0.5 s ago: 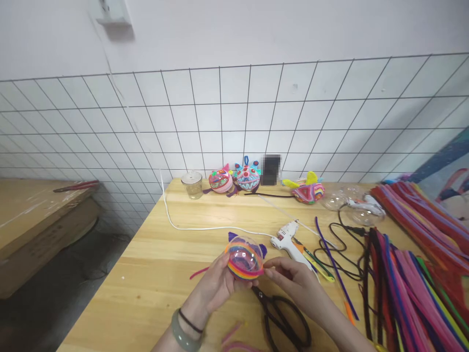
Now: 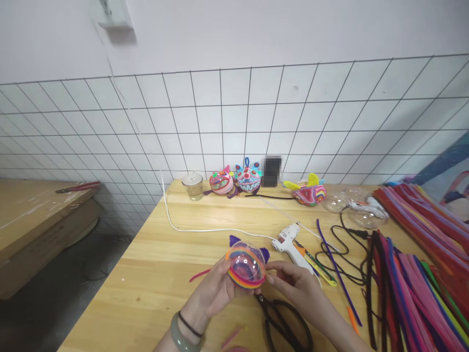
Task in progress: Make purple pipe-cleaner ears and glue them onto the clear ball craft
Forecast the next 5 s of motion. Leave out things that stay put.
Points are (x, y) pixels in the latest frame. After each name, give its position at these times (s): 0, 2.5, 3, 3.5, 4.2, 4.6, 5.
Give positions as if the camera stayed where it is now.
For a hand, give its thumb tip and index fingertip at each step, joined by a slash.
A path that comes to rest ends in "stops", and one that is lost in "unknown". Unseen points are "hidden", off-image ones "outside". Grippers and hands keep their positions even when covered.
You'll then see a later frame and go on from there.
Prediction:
clear ball craft with purple ears: (247, 266) (240, 267) (245, 261) (246, 259) (244, 255) (216, 237) (226, 244)
hot pink pipe cleaner: (258, 283) (252, 296) (258, 293) (256, 287) (256, 283) (271, 303) (275, 308)
left hand: (233, 261)/(249, 262) (231, 280)/(241, 248) (248, 281)/(243, 245) (250, 281)/(242, 245) (245, 272)/(238, 241) (211, 241)/(213, 231) (221, 254)/(220, 234)

